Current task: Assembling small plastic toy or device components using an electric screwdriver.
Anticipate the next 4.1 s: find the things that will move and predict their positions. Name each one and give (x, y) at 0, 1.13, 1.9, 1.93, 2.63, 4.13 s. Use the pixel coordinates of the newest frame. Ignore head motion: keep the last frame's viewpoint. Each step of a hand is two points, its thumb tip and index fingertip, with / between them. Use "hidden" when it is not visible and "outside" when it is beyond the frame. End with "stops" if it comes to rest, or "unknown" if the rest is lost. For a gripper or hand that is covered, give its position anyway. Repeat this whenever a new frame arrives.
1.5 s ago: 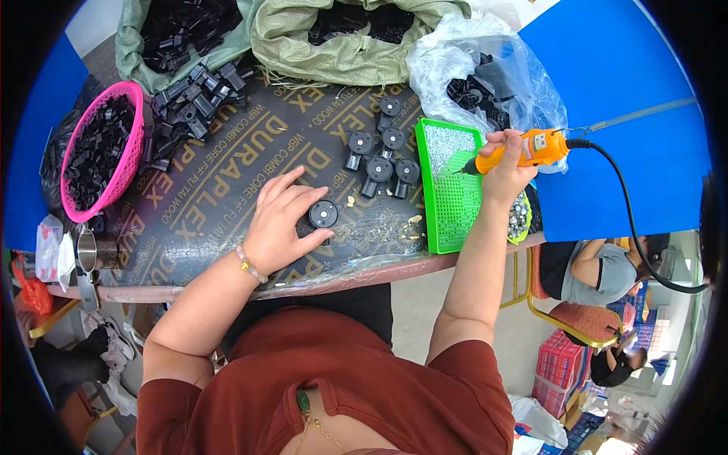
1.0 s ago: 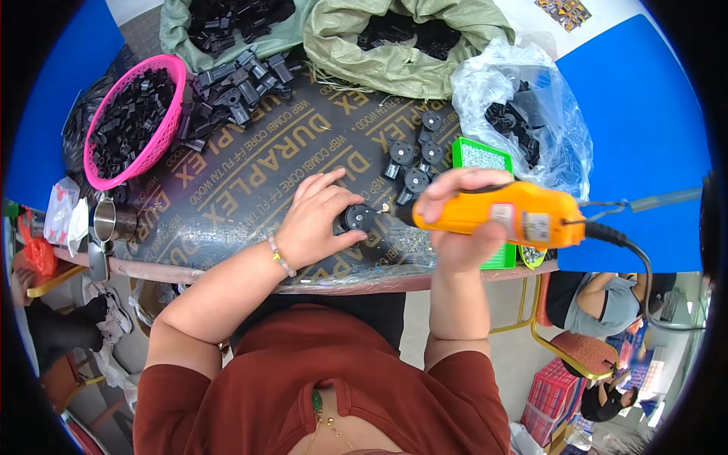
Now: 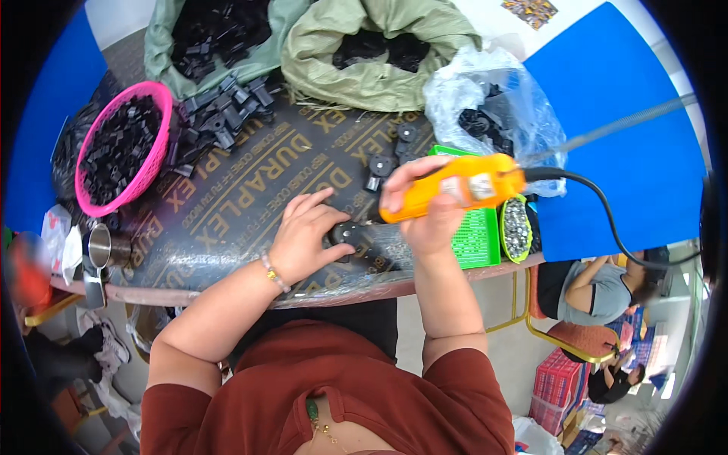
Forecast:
orange electric screwdriver: (455, 188) (540, 211) (458, 227) (455, 226) (423, 224) (539, 181)
round black plastic component: (346, 234) (345, 231) (346, 231) (346, 231) (346, 232) (185, 215)
round black plastic component: (380, 166) (380, 166) (380, 166) (380, 166) (380, 166) (346, 191)
left hand: (348, 251)/(347, 219) (346, 250)/(348, 212) (348, 244)/(348, 227) (348, 246)/(349, 223) (350, 248)/(351, 217) (346, 202)/(351, 186)
right hand: (445, 199)/(418, 170) (547, 209)/(528, 183) (476, 253)/(430, 198) (472, 250)/(427, 198) (387, 244)/(390, 200) (534, 172)/(524, 163)

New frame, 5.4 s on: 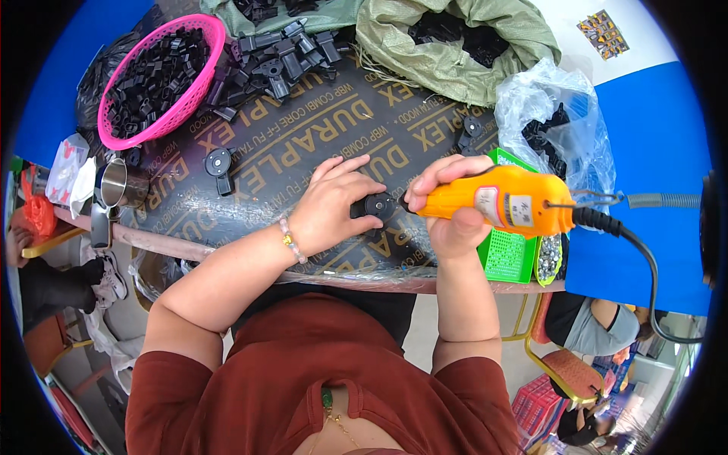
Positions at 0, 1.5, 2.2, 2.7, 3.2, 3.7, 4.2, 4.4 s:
orange electric screwdriver: (491, 200) (551, 235) (487, 212) (586, 201) (582, 201) (566, 254) (500, 235) (490, 231)
right hand: (474, 220)/(449, 169) (564, 261)/(527, 189) (459, 233)/(436, 178) (581, 189)/(570, 175) (577, 185)/(569, 182) (571, 277)/(550, 209) (486, 259)/(454, 199) (465, 252)/(443, 198)

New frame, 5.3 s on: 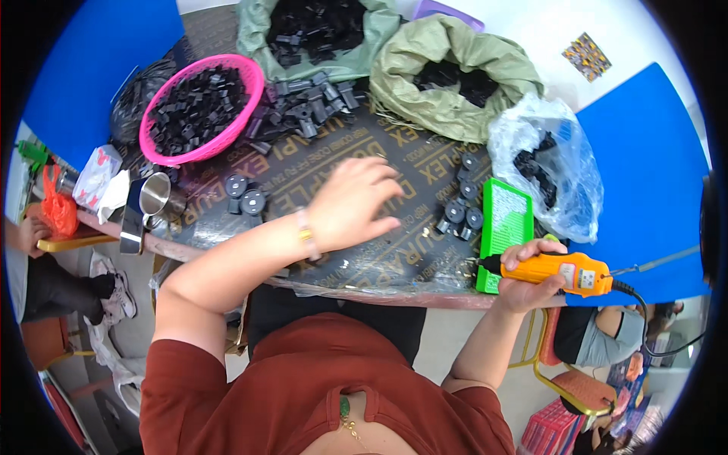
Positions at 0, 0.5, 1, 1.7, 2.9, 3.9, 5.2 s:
orange electric screwdriver: (555, 271) (576, 230) (571, 223) (502, 223) (568, 214) (541, 239) (548, 222)
round black plastic component: (454, 213) (435, 217) (398, 231) stops
left hand: (390, 223)/(395, 193) (431, 226)/(437, 211) (389, 249)/(402, 219) (397, 249)/(403, 222) (397, 251)/(407, 221) (400, 252)/(406, 217) (398, 250)/(398, 223)
right hand: (564, 286)/(545, 242) (573, 219)/(567, 213) (567, 211)/(560, 206) (484, 241)/(464, 195) (561, 202)/(558, 200) (546, 254)/(525, 206) (549, 226)/(531, 194)

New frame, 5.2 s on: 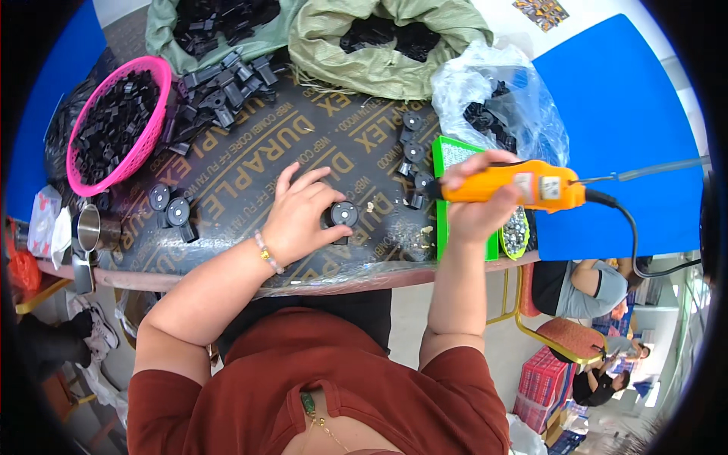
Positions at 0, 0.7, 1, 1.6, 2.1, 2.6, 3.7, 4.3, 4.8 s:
orange electric screwdriver: (514, 185) (543, 197) (552, 201) (458, 207) (447, 210) (474, 225) (457, 212) (460, 206) (545, 242)
round black plastic component: (344, 214) (347, 213) (345, 214) (348, 213) (348, 213) (352, 212) (351, 213) (329, 222) (191, 208)
left hand: (344, 233)/(340, 203) (346, 233)/(343, 197) (347, 236)/(347, 195) (344, 230)/(348, 198) (344, 231)/(348, 201) (348, 224)/(348, 219) (348, 231)/(355, 197) (324, 235)/(329, 205) (282, 210)/(288, 162)

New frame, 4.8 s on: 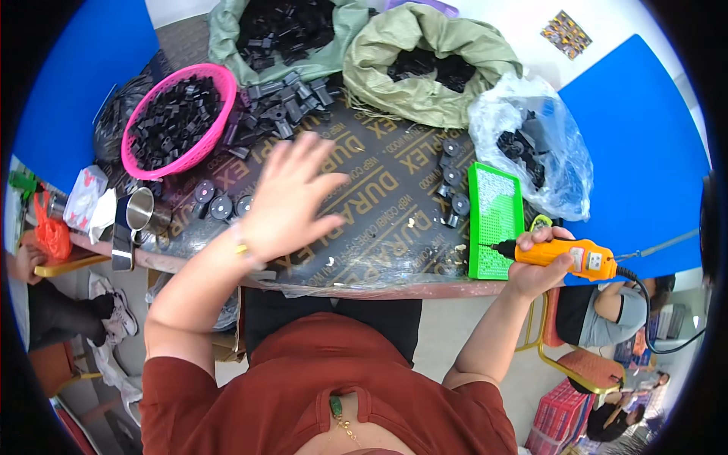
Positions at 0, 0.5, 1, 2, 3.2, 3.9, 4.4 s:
orange electric screwdriver: (564, 256) (573, 230) (564, 210) (570, 216) (483, 211) (555, 213) (563, 216)
round black plastic component: (452, 147) (452, 148) (422, 177) (385, 230) stops
left hand: (333, 217)/(342, 174) (451, 157)/(452, 147) (412, 191)/(428, 163) (379, 252)/(387, 215) stops
right hand: (572, 260)/(558, 229) (569, 223)/(563, 210) (558, 197)/(553, 193) (568, 204)/(562, 197) (486, 225)/(460, 186) (553, 213)/(539, 185) (559, 204)/(554, 199)

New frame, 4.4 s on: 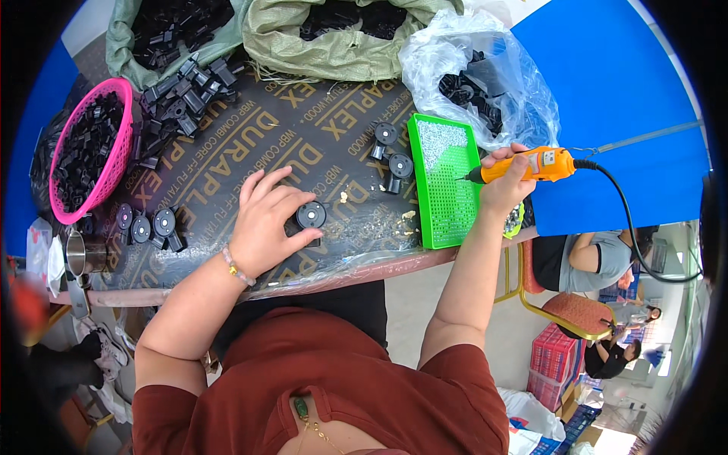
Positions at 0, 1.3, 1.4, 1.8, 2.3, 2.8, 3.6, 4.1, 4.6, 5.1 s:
orange electric screwdriver: (528, 166) (384, 185) (383, 190) (524, 153) (525, 159) (543, 179) (420, 202) (393, 215) (489, 231) (540, 243)
round black plastic component: (311, 215) (315, 215) (316, 215) (312, 215) (311, 213) (312, 215) (315, 216) (316, 216) (152, 197) (155, 184)
right hand: (521, 153)/(514, 147) (348, 213)/(338, 163) (346, 214)/(339, 165) (516, 146)/(501, 129) (519, 146)/(512, 141) (542, 172)/(529, 149) (423, 238)/(379, 174) (355, 246)/(348, 187) (521, 272)/(475, 187) (555, 261)/(530, 202)

